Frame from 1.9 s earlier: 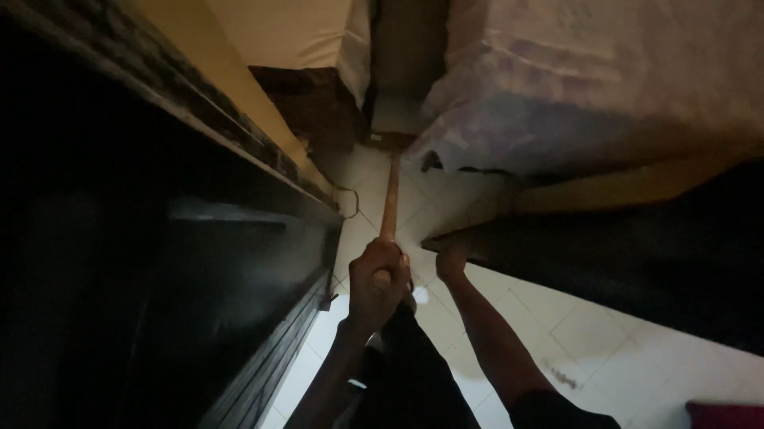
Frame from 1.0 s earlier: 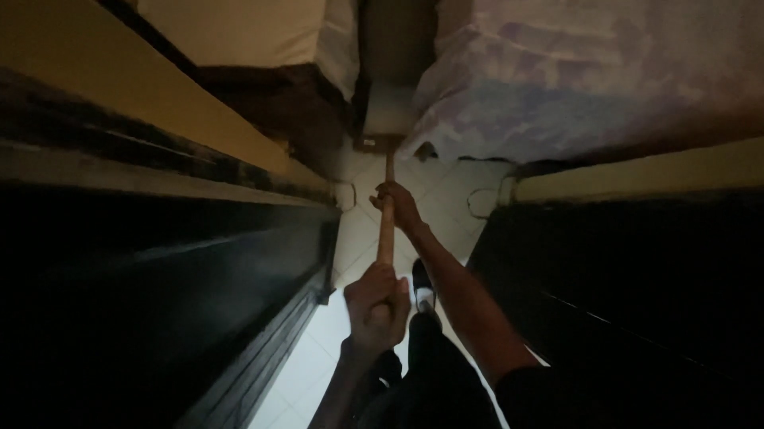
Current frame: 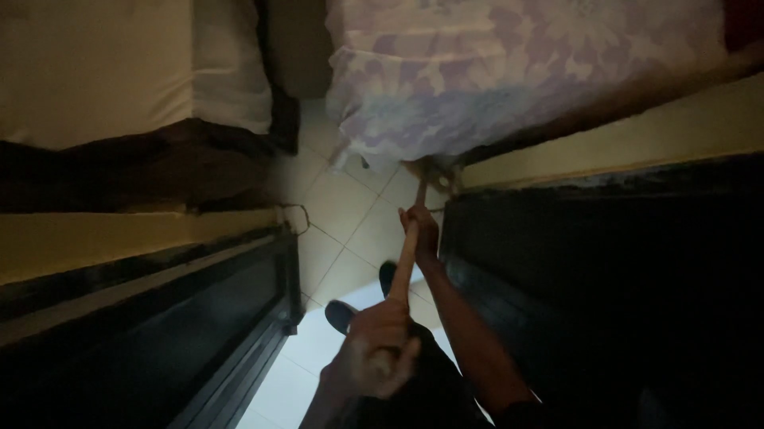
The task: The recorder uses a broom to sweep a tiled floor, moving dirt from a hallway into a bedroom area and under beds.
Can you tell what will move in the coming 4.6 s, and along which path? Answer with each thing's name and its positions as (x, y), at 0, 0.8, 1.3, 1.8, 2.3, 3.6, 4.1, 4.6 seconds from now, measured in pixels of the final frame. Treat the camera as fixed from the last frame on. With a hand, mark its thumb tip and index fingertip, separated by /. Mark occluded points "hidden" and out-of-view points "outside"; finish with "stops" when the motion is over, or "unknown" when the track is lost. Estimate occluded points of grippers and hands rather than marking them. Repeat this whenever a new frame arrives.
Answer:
wooden-handled broom: (414, 226) (394, 242) (424, 241) (381, 286) (402, 292) (309, 358) (305, 290) (212, 173)
left hand: (409, 335)/(396, 351) (383, 368)/(377, 384) (429, 397)/(415, 410) outside outside outside outside (169, 323)/(193, 332)
right hand: (399, 211)/(406, 218) (376, 232)/(387, 236) (405, 233)/(411, 235) (369, 267)/(374, 270) (393, 267)/(394, 271) (313, 326)/(320, 327) (322, 266)/(325, 267) (243, 181)/(251, 181)

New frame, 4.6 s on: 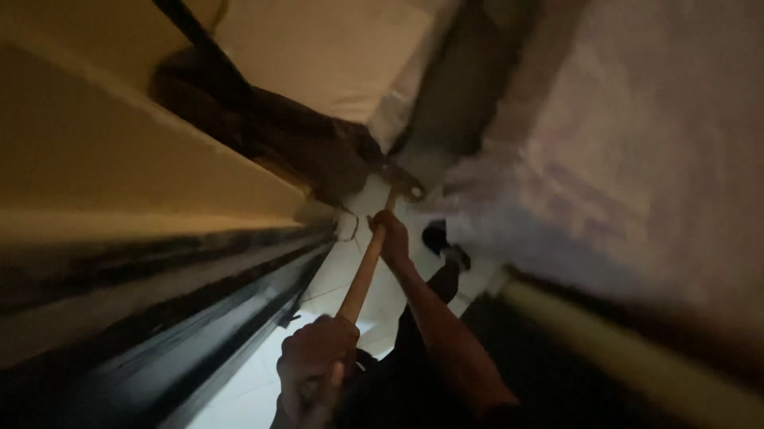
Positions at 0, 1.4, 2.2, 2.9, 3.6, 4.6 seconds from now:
wooden-handled broom: (381, 231) (395, 328) (401, 330) (396, 347) (411, 316) (415, 296)
left hand: (340, 419)/outside outside outside outside outside outside
right hand: (370, 220)/(374, 222) (386, 337)/(395, 325) (400, 323)/(406, 309) (400, 334)/(402, 324) (409, 291)/(410, 283) (421, 261)/(419, 254)

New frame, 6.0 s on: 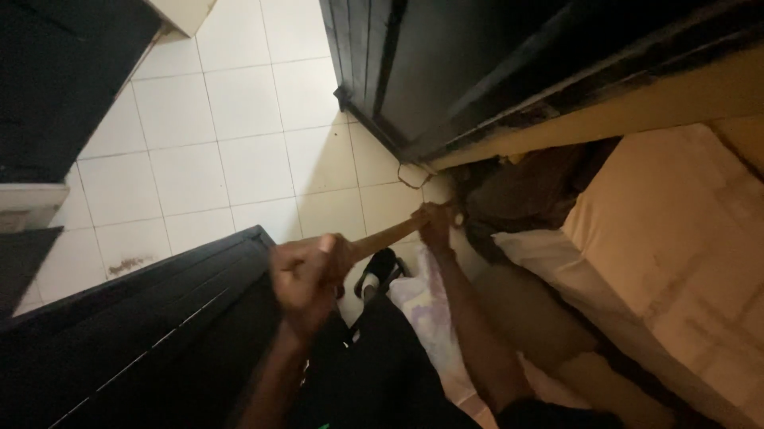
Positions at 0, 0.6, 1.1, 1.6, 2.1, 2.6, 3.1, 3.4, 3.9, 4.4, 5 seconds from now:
wooden-handled broom: (423, 219) (448, 207) (436, 190) (434, 241) (390, 229) (393, 235) (360, 227) (285, 191) (296, 223) (393, 244) (252, 168)
left hand: (316, 242)/(319, 283) (354, 214)/(372, 262) (315, 173)/(342, 188) (327, 252)/(350, 301) (269, 225)/(292, 273) (242, 238)/(265, 280) (175, 199)/(205, 234) (82, 195)/(137, 238) (26, 334)/(97, 351) (267, 240)/(284, 271) (2, 103)/(40, 140)
right hand: (418, 213)/(419, 213) (432, 198)/(440, 201) (408, 210)/(416, 208) (416, 245)/(419, 242) (370, 228)/(378, 231) (379, 242)/(388, 236) (357, 233)/(369, 234) (286, 192)/(299, 200) (300, 228)/(303, 221) (397, 245)/(401, 242) (278, 179)/(285, 185)

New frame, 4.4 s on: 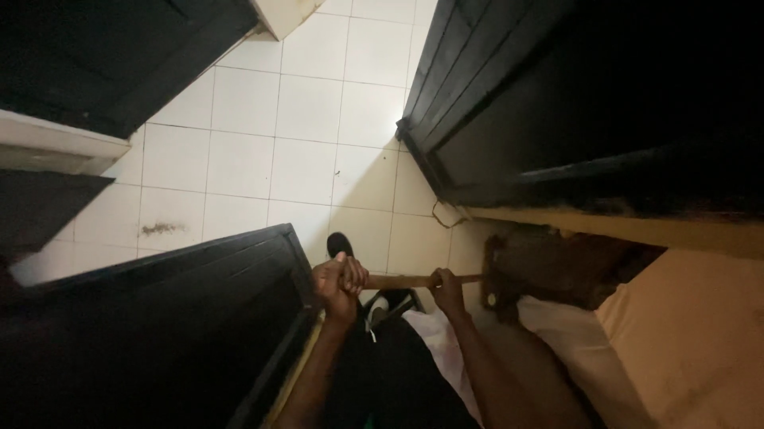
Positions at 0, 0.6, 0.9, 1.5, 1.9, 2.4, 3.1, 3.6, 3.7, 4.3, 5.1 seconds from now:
wooden-handled broom: (434, 281) (329, 179) (299, 176) (254, 151) (283, 175) (201, 140) (255, 139) (174, 119) (191, 99) (324, 71) (171, 43)
left hand: (337, 252)/(343, 285) (168, 84)/(186, 122) (96, 95)/(124, 131) outside/(45, 179) (73, 150)/(110, 188) outside/(46, 144) (68, 127)/(95, 162) outside/(24, 150) outside/(22, 148) (186, 93)/(203, 93) outside
right hand: (428, 280)/(433, 278) (337, 190)/(341, 197) (312, 192)/(320, 196) (278, 174)/(285, 175) (305, 191)/(311, 190) (233, 166)/(231, 164) (285, 160)/(290, 157) (229, 148)/(230, 146) (246, 131)/(248, 125) (350, 109)/(352, 105) (226, 120)/(225, 113)

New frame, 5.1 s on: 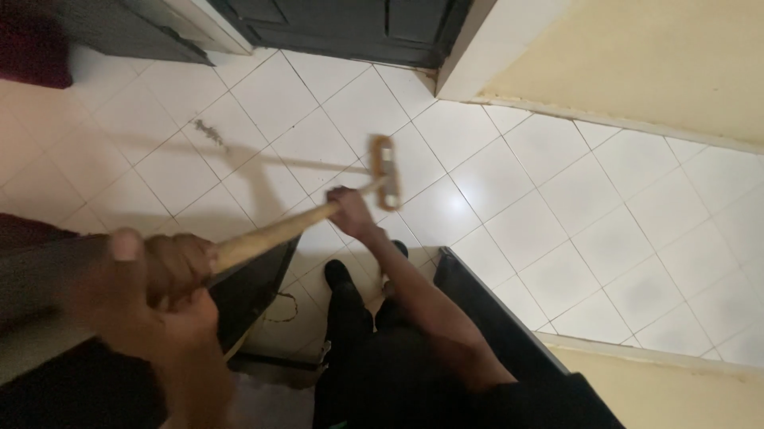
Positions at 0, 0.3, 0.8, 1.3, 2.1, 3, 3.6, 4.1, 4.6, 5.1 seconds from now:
wooden-handled broom: (337, 206) (429, 226) (361, 207) (214, 155) (461, 170) (335, 85) (318, 100) (181, 114) (319, 139) (157, 158)
left hand: (140, 265)/(161, 242) (284, 256)/(288, 261) (194, 165)/(212, 201) (65, 88)/(96, 146) (359, 162)/(372, 189) (74, 3)/(128, 75) (96, 91)/(122, 125) outside (143, 130)/(165, 152) outside
right hand: (326, 214)/(330, 208) (424, 232)/(428, 229) (361, 217)/(368, 212) (242, 166)/(243, 165) (459, 177)/(469, 179) (332, 131)/(334, 129) (340, 133)/(342, 132) (238, 148)/(237, 140) (356, 162)/(356, 156) (237, 174)/(234, 162)

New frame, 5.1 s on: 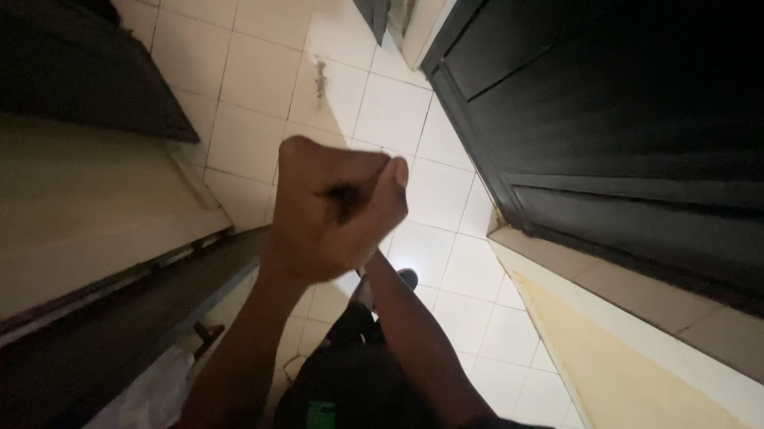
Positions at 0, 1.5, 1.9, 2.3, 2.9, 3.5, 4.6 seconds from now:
wooden-handled broom: (344, 200) (358, 188) (367, 212) (392, 332) outside outside (229, 324)
black metal door leaf with lock box: (119, 346) (119, 346) (119, 346) (119, 346) (119, 346) (119, 346) outside
left hand: (405, 175)/(377, 219) (293, 178)/(270, 158) (361, 271)/(350, 266) (400, 372)/(395, 369) outside outside outside
right hand: (344, 195)/(352, 186) (356, 184)/(362, 177) (344, 223)/(360, 231) (374, 355)/(390, 348) outside outside (215, 350)/(200, 307)

